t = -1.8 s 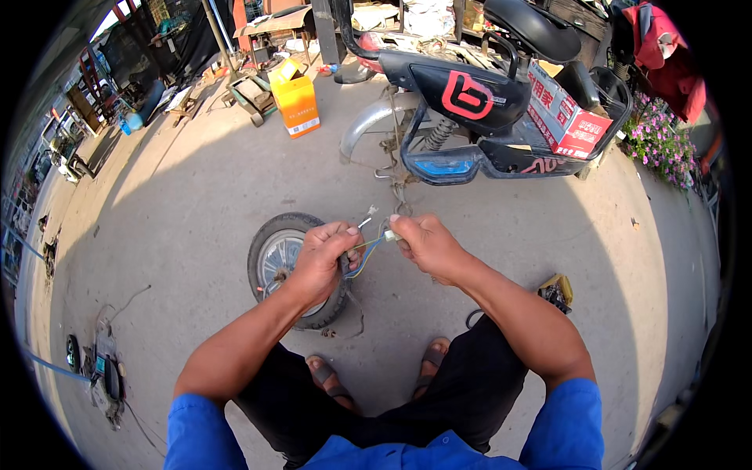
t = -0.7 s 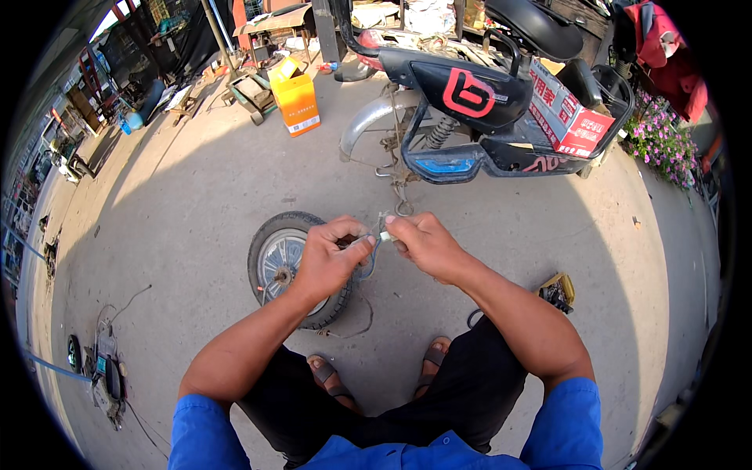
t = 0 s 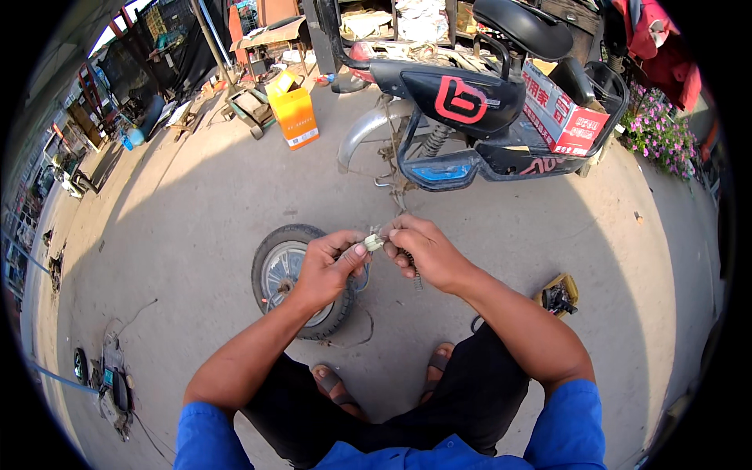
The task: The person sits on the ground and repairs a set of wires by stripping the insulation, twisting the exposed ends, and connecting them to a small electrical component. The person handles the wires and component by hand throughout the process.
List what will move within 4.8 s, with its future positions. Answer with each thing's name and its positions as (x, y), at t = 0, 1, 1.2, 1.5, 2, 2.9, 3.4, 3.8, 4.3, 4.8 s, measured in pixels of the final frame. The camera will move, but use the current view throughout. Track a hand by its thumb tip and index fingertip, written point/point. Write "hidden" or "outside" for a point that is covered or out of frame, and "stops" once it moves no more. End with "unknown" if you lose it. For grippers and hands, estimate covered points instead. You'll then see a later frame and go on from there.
white plastic connector: (374, 242) (359, 257) (356, 257) (354, 257) (356, 259) (358, 257) stops
dark coiled spring pick tool: (410, 260) (402, 263) (399, 270) (400, 273) (399, 273) (399, 269) (401, 269) (399, 268) (399, 259) (388, 276)
left hand: (365, 248)/(371, 245) (348, 251)/(357, 248) (346, 253)/(353, 247) (344, 254)/(351, 247) (345, 256)/(352, 248) (348, 255)/(354, 246) stops
right hand: (393, 229)/(385, 244) (385, 262)/(375, 247) (382, 272)/(379, 259) (380, 277)/(379, 261) (377, 276)/(376, 263) (378, 269)/(377, 260) (382, 266)/(381, 259) (379, 268)/(378, 259) (381, 263)/(378, 255) (373, 275)/(370, 264)

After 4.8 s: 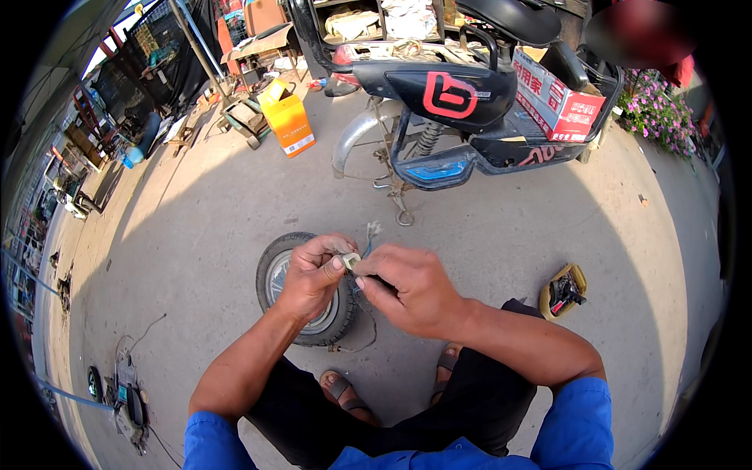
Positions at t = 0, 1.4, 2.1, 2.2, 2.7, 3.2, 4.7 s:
left hand: (344, 261)/(345, 256) (334, 262)/(341, 255) (339, 262)/(346, 255) (342, 261)/(349, 252) (346, 258)/(352, 253) (348, 262)/(354, 255) (356, 254)/(361, 249)
right hand: (365, 282)/(361, 272) (362, 281)/(363, 268) (370, 268)/(372, 262) (371, 266)/(374, 262) (366, 255)/(382, 266) (367, 258)/(381, 268) (356, 242)/(371, 261)

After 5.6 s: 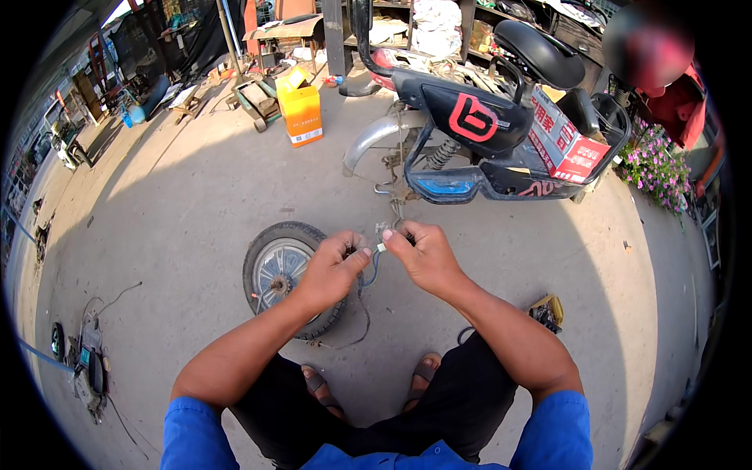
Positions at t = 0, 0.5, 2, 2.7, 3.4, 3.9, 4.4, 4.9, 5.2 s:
white plastic connector: (381, 248) (379, 251) hidden hidden (356, 253) (359, 262) (362, 263) stops
dark coiled spring pick tool: (409, 237) (405, 238) hidden (402, 244) (404, 275) (398, 283) (395, 281) (401, 271) hidden
left hand: (368, 251)/(367, 261) (368, 252)/(373, 264) (383, 250)/(365, 273) (375, 250)/(377, 248) (347, 250)/(359, 243) (351, 260)/(361, 254) (354, 263)/(362, 256) (354, 255)/(366, 256) (354, 257)/(368, 255)
right hand: (386, 233)/(402, 254) (385, 237)/(406, 256) (382, 232)/(387, 258) (382, 241)/(394, 255) (389, 279)/(390, 264) (383, 284)/(386, 269) (382, 282)/(386, 270) (388, 270)/(387, 263) (389, 262)/(387, 257)

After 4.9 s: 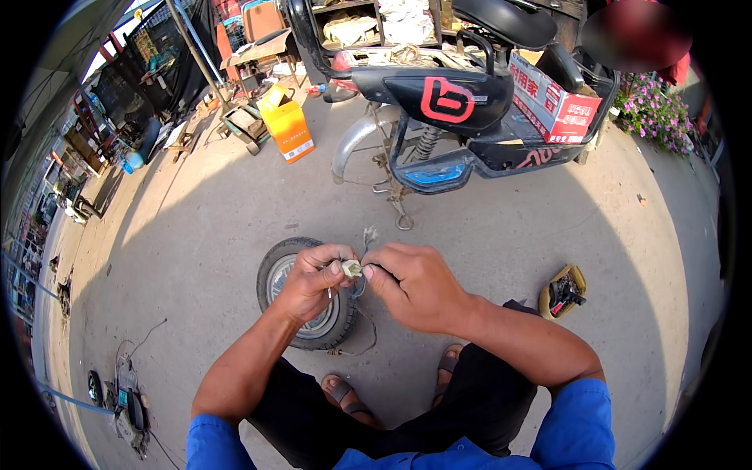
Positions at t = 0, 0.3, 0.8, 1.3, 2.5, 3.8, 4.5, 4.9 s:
white plastic connector: (351, 268) (354, 267) (357, 258) (358, 262) (368, 271) hidden hidden (375, 249)
dark coiled spring pick tool: (385, 274) hidden hidden hidden hidden (383, 255) hidden hidden
left hand: (339, 265)/(354, 263) (340, 266)/(357, 261) (345, 259)/(357, 263) (348, 261)/(366, 255) (359, 272)/(371, 265) (356, 261)/(361, 259) (360, 256)/(372, 255) (359, 256)/(367, 259)
right hand: (371, 275)/(371, 269) (372, 267)/(372, 262) (374, 255)/(378, 260) (365, 256)/(388, 270) (370, 256)/(383, 269) (356, 260)/(377, 275) (366, 245)/(374, 274) (377, 232)/(392, 262)

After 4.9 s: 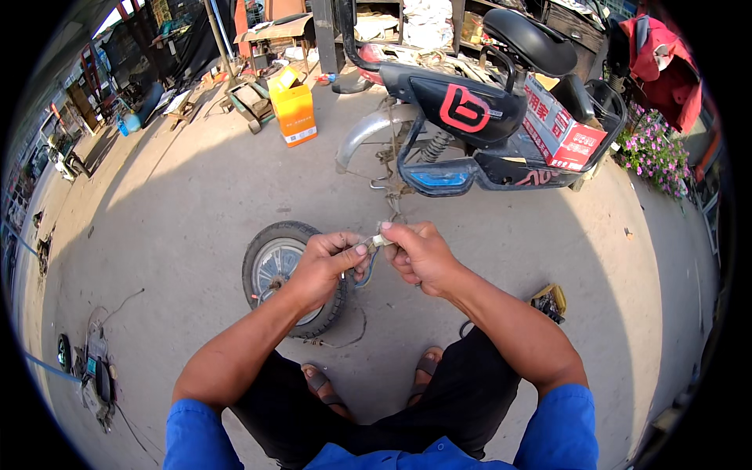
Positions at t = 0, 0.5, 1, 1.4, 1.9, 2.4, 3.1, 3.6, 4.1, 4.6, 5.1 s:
white plastic connector: (381, 241) (379, 241) (401, 221) (397, 238) (381, 257) (376, 247) (380, 277) (358, 297) (370, 279) (376, 298) (376, 292)
motor cable with colored wires: (362, 276) (348, 278) (353, 278) (352, 277) (365, 261) (356, 255) (353, 275) (357, 266) (370, 251) (369, 263) (372, 260)
dark coiled spring pick tool: hidden hidden hidden hidden hidden (408, 238) (398, 255) hidden hidden hidden hidden
left hand: (365, 246)/(371, 250) (366, 243)/(350, 257) (345, 223)/(339, 251) (337, 218)/(338, 247) (386, 270)/(375, 253) (375, 256)/(372, 251) (313, 207)/(332, 233) (306, 207)/(350, 227) (360, 253)/(363, 230) (352, 236)/(353, 253) (369, 249)/(359, 249)
right hand: (386, 225)/(395, 256) (383, 228)/(391, 259) (409, 208)/(408, 239) (405, 223)/(405, 245) (387, 240)/(389, 264) (387, 239)/(386, 244) (380, 269)/(382, 266) (349, 282)/(357, 292) (364, 263)/(368, 273) (366, 285)/(374, 295) (366, 279)/(376, 291)

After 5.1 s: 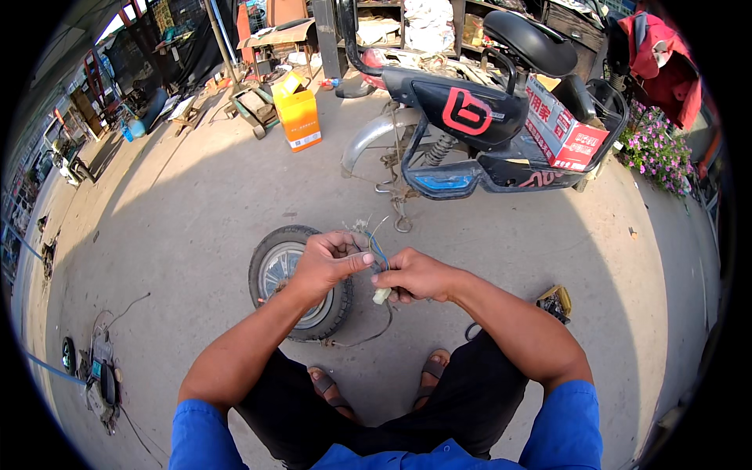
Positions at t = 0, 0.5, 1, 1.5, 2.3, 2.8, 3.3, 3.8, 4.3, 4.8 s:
white plastic connector: (382, 295) (378, 300) (382, 296) (380, 292) (377, 293) (374, 302) (376, 310) (379, 308) (465, 269) hidden
motor cable with colored wires: (377, 263) (371, 268) (376, 267) (380, 263) (376, 263) (373, 272) (374, 279) (376, 279) (362, 278) (359, 273)
left hand: (374, 252)/(365, 252) (358, 241)/(358, 252) (348, 230)/(353, 245) (356, 242)/(358, 235) (372, 261)/(370, 265) (362, 243)/(363, 254) (351, 233)/(352, 236) (356, 240)/(356, 239) (346, 238)/(349, 235) (346, 240)/(349, 232)
right hand: (371, 281)/(381, 293) (370, 287)/(378, 294) (371, 284)/(379, 294) (372, 278)/(379, 288) (373, 280)/(374, 286) (368, 290)/(377, 301) (370, 297)/(380, 307) (374, 297)/(380, 305) (463, 261)/(464, 265) (483, 343)/(483, 350)

